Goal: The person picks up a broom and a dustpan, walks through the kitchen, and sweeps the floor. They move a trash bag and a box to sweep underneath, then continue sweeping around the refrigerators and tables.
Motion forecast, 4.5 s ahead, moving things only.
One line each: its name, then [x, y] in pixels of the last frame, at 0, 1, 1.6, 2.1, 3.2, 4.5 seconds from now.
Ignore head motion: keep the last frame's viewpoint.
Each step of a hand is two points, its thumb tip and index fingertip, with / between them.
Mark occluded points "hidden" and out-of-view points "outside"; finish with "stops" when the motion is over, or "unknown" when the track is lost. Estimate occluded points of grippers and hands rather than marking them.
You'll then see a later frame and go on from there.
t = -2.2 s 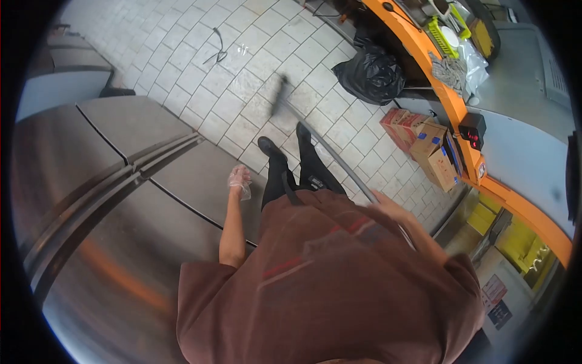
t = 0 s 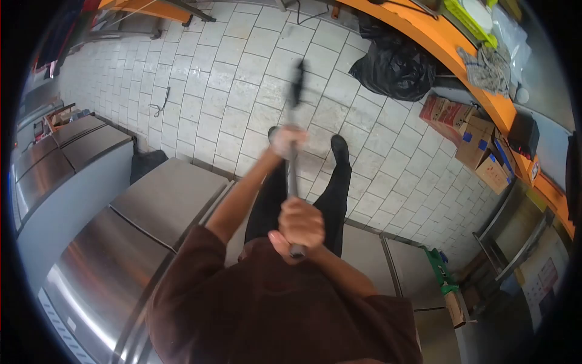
broom with gray handle and black bristles: [293, 123] [193, 90] [235, 50] [218, 10] outside [110, 47]
left hand: [305, 134]/[296, 140] [226, 85]/[225, 97] [274, 69]/[264, 83] [232, 28]/[224, 46] [313, 18]/[299, 26] [157, 48]/[150, 60]
right hand: [278, 221]/[292, 231] [124, 155]/[133, 158] [103, 179]/[123, 185] [185, 17]/[209, 33] outside [51, 115]/[60, 108]

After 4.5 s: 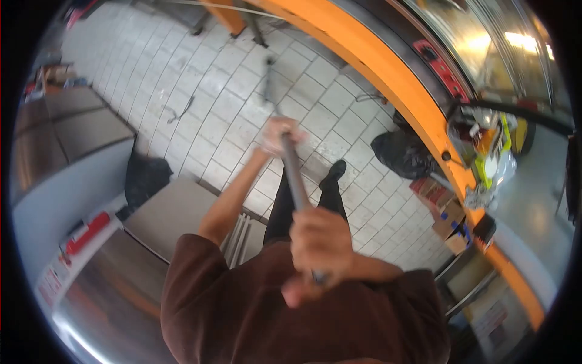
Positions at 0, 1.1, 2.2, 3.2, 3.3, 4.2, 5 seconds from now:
broom with gray handle and black bristles: [280, 120] [154, 160] [141, 138] [166, 211] [199, 219] [120, 169] [87, 141]
left hand: [302, 132]/[285, 136] [206, 132]/[202, 148] [174, 97]/[180, 105] [185, 164]/[195, 169] [221, 186]/[228, 190] [145, 134]/[146, 139] [95, 110]/[101, 111]
right hand: [286, 263]/[305, 254] [154, 178]/[176, 177] [82, 105]/[116, 84] [95, 216]/[112, 209] [140, 206]/[155, 198] [72, 146]/[79, 136] [56, 123]/[62, 116]

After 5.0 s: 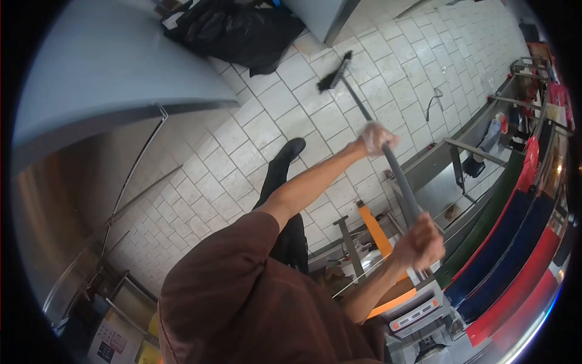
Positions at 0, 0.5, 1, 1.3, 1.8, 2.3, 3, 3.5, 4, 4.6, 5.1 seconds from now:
broom with gray handle and black bristles: [366, 114] [319, 117] [437, 79] [370, 109] [446, 118] [440, 146] [340, 292] [424, 222] [322, 252] [250, 289] [199, 275]
left hand: [396, 142]/[384, 148] [344, 127]/[333, 135] [444, 117]/[423, 121] [379, 128]/[367, 139] [447, 154]/[430, 159] [432, 157]/[419, 162] [309, 297]/[306, 283] [392, 204]/[390, 192] [274, 233]/[276, 227] [239, 279]/[230, 285] [225, 304]/[230, 302]
right hand: [439, 242]/[422, 255] [428, 158]/[414, 181] [518, 224]/[494, 236] [489, 171]/[465, 184] [519, 279]/[493, 266] [495, 225]/[471, 220] [347, 350]/[343, 347] [420, 276]/[406, 272] [228, 291]/[234, 275] [227, 268]/[221, 261] [205, 271]/[203, 264]

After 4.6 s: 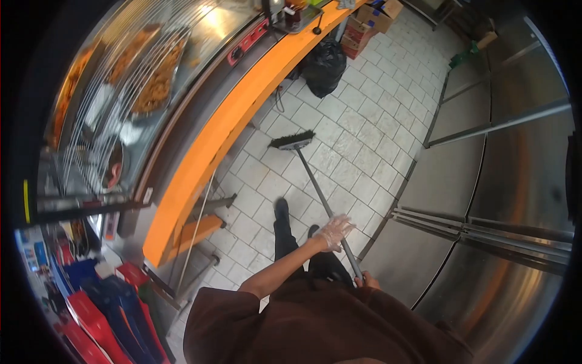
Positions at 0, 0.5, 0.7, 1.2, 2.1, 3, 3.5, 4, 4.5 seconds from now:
broom with gray handle and black bristles: [321, 196] [378, 158] [389, 135] [392, 124] [393, 101] [397, 104] [397, 114] [326, 141] [314, 110]
full black trash bag: [324, 67] [324, 67] [324, 67] [319, 70] [336, 64] [333, 68] stops
left hand: [342, 244]/[350, 226] [339, 101]/[331, 98] [334, 75]/[320, 70] [330, 46]/[316, 45] [365, 39]/[358, 37] [368, 89]/[367, 91] [337, 128]/[338, 128] [340, 165]/[340, 165] [316, 161]/[315, 160]
right hand: [356, 280]/[361, 276] [376, 235]/[377, 239] [385, 189]/[387, 195] [393, 153]/[394, 160] [414, 121]/[415, 126] [421, 141]/[423, 146] [420, 174]/[419, 182] [366, 209]/[369, 212] [321, 142]/[323, 142]

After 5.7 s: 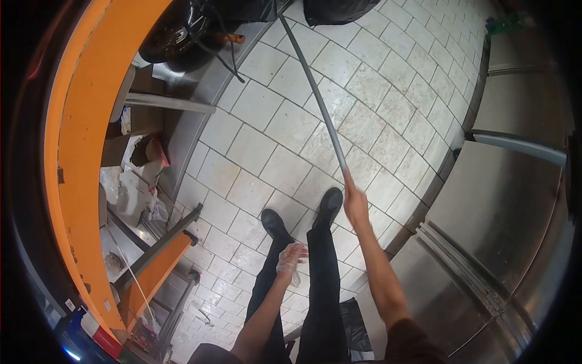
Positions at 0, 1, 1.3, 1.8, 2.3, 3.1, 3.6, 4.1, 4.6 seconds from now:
broom with gray handle and black bristles: [315, 89] [296, 75] [289, 59] [318, 179] [272, 81] [342, 128] [313, 149] [348, 103] [242, 275]
left hand: [302, 246]/[303, 246] [322, 224]/[324, 220] [300, 193]/[302, 194] [305, 241]/[308, 243] [315, 219]/[317, 218] [318, 255]/[320, 257] [285, 259]/[287, 256] [254, 330]/[260, 325] [298, 362]/[303, 358]
right hand: [348, 190]/[349, 171] [320, 145]/[321, 134] [303, 100]/[305, 90] [394, 305]/[394, 295] [294, 115]/[293, 104] [432, 234]/[430, 219] [404, 256]/[404, 240] [468, 224]/[467, 195] [326, 317]/[325, 292]

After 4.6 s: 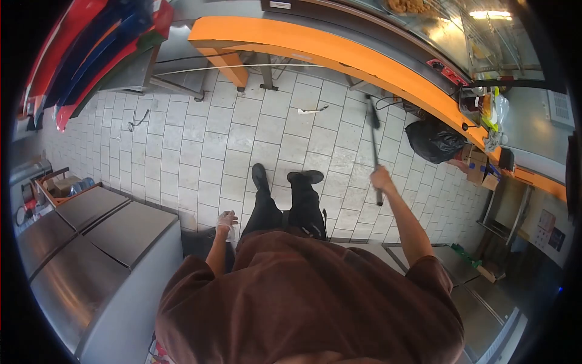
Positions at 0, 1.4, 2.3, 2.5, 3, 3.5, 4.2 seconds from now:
broom with gray handle and black bristles: [375, 146] [389, 174] [283, 196] [340, 214] [311, 227] [209, 221] [293, 265]
left hand: [233, 209]/[234, 212] [250, 236]/[253, 237] [228, 246]/[228, 246] [230, 244]/[231, 245] [173, 213]/[177, 212] [192, 225]/[194, 226] [199, 215]/[202, 215]
right hand: [373, 175]/[375, 172] [393, 196]/[394, 198] [343, 237]/[339, 228] [373, 273]/[373, 264] [311, 258]/[314, 256] [242, 264]/[243, 255] [288, 280]/[287, 281]

